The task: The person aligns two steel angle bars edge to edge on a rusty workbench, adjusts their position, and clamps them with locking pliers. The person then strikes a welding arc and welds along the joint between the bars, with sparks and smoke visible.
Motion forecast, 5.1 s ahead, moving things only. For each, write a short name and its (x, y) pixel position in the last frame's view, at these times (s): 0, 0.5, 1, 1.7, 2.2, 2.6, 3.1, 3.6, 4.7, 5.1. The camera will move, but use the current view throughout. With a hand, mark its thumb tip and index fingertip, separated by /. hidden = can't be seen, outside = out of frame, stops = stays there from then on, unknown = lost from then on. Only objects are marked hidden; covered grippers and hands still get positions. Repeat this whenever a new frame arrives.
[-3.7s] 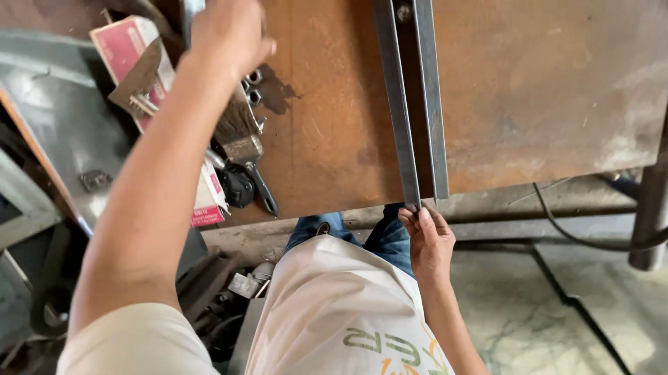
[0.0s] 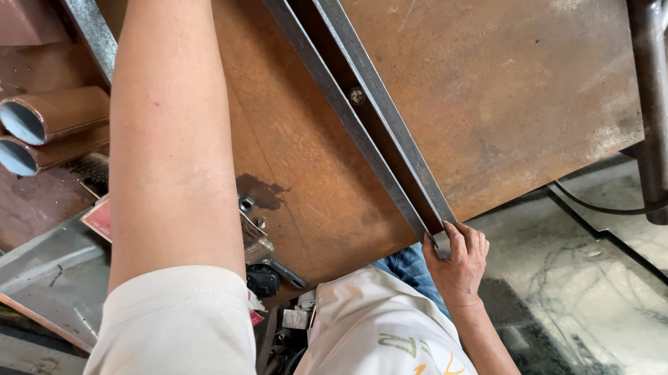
steel angle bar: (340, 104) (339, 104) (338, 73) (338, 73) (338, 73) (338, 73) (336, 81) (337, 79) (332, 85) (332, 85)
steel angle bar: (376, 92) (377, 92) (376, 65) stops
right hand: (429, 235)/(446, 221) (426, 237)/(446, 223) (482, 235)/(515, 222) (574, 203)/(602, 189) (560, 182)/(583, 165) (526, 117)/(538, 99) (488, 88)/(493, 72) (485, 86)/(489, 69) (473, 73)/(490, 71) (460, 77)/(479, 76)

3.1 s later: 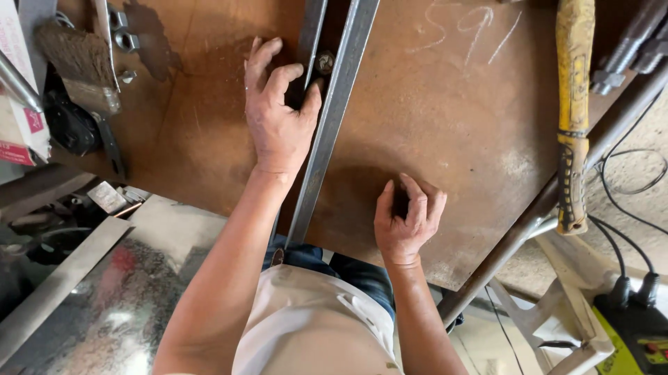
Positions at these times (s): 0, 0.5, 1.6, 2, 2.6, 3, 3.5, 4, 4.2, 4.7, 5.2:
steel angle bar: (307, 57) (307, 55) (288, 53) (288, 53) (288, 53) (288, 53) (288, 53) (288, 149) (289, 133) (289, 123) (285, 123)
steel angle bar: (345, 68) (345, 68) (345, 68) (345, 68) (345, 68) (345, 68) (345, 68) (317, 166) (325, 145) (327, 137) (323, 132)
left hand: (313, 84)/(298, 72) (315, 80)/(301, 71) (257, 126)/(256, 107) (251, 127)/(248, 104) (250, 111)/(234, 93) (256, 113)/(239, 102) (234, 210)/(238, 216) (260, 207)/(272, 204) (260, 213)/(272, 212) stops
right hand: (393, 183)/(404, 175) (393, 180)/(404, 170) (396, 161)/(406, 172) (386, 156)/(397, 168) (383, 147)/(401, 166) (379, 143)/(412, 153) (351, 261)/(343, 258) (288, 236)/(282, 233) (287, 231)/(284, 228) (288, 225)/(286, 224) (289, 225)/(286, 224)

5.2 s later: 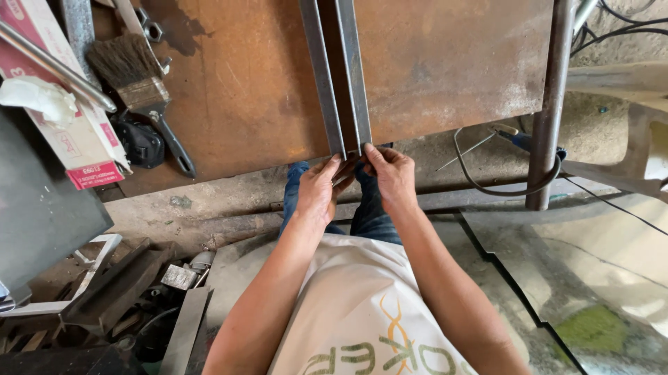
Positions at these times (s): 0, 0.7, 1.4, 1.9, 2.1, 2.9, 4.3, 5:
steel angle bar: (320, 63) (320, 29) (337, 34) (344, 25) (338, 27) (347, 104) (335, 53) (330, 42)
steel angle bar: (353, 60) (352, 28) (365, 25) (366, 16) (365, 19) (374, 100) (360, 7) outside
left hand: (336, 156)/(345, 155) (347, 154)/(351, 150) (356, 162)/(366, 165) (360, 169)/(371, 170) (357, 167)/(368, 168) (342, 152)/(356, 153) outside outside
right hand: (369, 147)/(365, 153) (377, 146)/(375, 155) (390, 152)/(389, 160) (395, 158)/(392, 167) (395, 158)/(393, 168) (391, 142)/(383, 150) (402, 159)/(401, 167) (423, 172)/(419, 178)

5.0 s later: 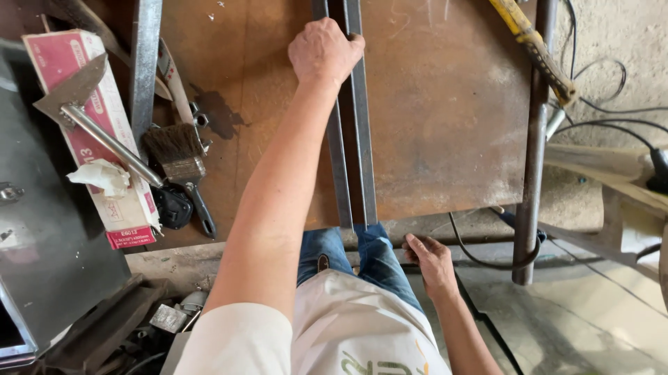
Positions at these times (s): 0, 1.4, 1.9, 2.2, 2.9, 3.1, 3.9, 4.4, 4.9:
steel angle bar: (334, 115) (340, 53) (337, 58) (333, 59) (334, 66) (336, 62) (339, 61) (323, 55) (327, 68)
steel angle bar: (359, 83) (372, 53) (370, 53) (363, 54) (362, 62) (364, 58) (365, 61) (348, 57) (353, 63)
blue-handled welding electrode holder with rod: (505, 217) (626, 270) outside (611, 111) (522, 57) (511, 45) (458, 77) (475, 51) (466, 51)
left hand: (355, 37)/(333, 47) (375, 96)/(345, 95) (372, 100)/(345, 102) (366, 100)/(341, 104) (366, 91)/(343, 97) (368, 89)/(344, 93) (368, 96)/(343, 98) (357, 100)/(332, 101) (360, 93)/(336, 99)
right hand: (410, 237)/(406, 239) (611, 295)/(609, 297) outside (624, 186)/(630, 157) (557, 111)/(557, 83) (545, 97)/(546, 72) (498, 121)/(504, 90) (530, 90)/(530, 76) (522, 98)/(526, 77)

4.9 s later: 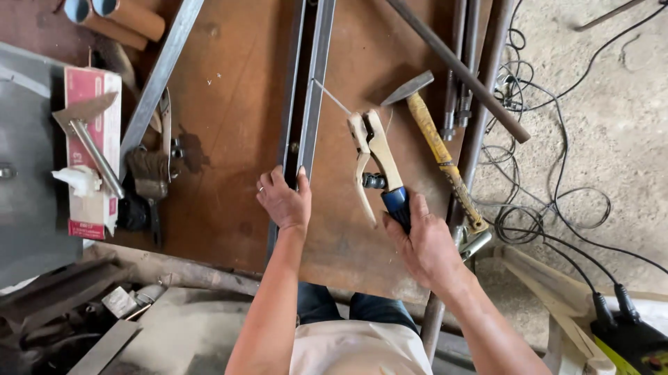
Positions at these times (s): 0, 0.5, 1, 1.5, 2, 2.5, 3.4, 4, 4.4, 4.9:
steel angle bar: (285, 144) (283, 146) (281, 148) (278, 148) (206, 171) (206, 171) (277, 154) stops
steel angle bar: (308, 146) (306, 149) (305, 151) (303, 151) (229, 173) (229, 173) (301, 157) stops
blue-handled welding electrode holder with rod: (381, 167) (388, 163) (386, 162) (384, 168) (380, 170) (379, 172) (394, 171) (384, 170) (376, 173) (376, 189)
left hand: (303, 171)/(282, 169) (300, 174)/(281, 173) (299, 174)/(279, 173) (298, 171)/(270, 167) (290, 319)/(258, 305) (281, 192)/(224, 175) (294, 193)/(275, 188) stops
right hand: (391, 221)/(403, 205) (392, 218)/(406, 205) (388, 218)/(402, 203) (388, 219)/(400, 203) (384, 223)/(398, 200) (385, 221)/(397, 205) (395, 225)/(415, 202) (388, 226)/(400, 210) (382, 225)/(394, 214) (378, 237)/(392, 217)

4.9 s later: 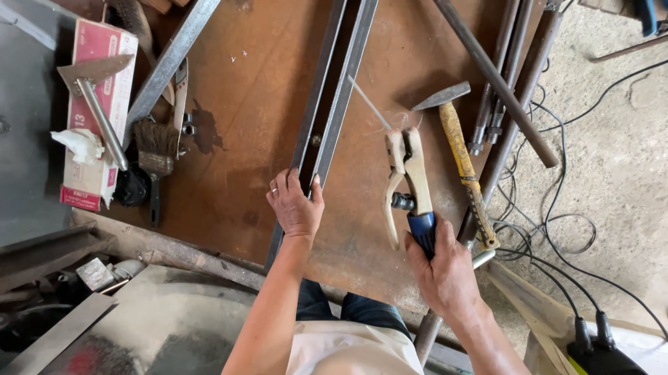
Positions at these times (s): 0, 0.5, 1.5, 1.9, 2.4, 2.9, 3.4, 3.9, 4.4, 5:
steel angle bar: (304, 135) (303, 131) (302, 147) (301, 143) (300, 140) (302, 150) (304, 143) (303, 142) (306, 144) (301, 153)
steel angle bar: (330, 141) (327, 137) (329, 147) (329, 146) (332, 140) (330, 150) (331, 144) (331, 144) (335, 144) (330, 154)
blue-handled welding electrode holder with rod: (412, 187) (440, 191) (408, 236) (404, 237) (408, 238) (416, 236) (413, 234) (410, 236) (419, 248) (408, 248)
right hand: (408, 236)/(424, 217) (422, 253)/(436, 237) (399, 283)/(418, 273) (399, 285)/(416, 274) (400, 286)/(411, 272) (403, 285)/(415, 277) (401, 280)/(410, 273) (402, 283)/(408, 281) (406, 294)/(414, 287) (396, 291)/(413, 282)

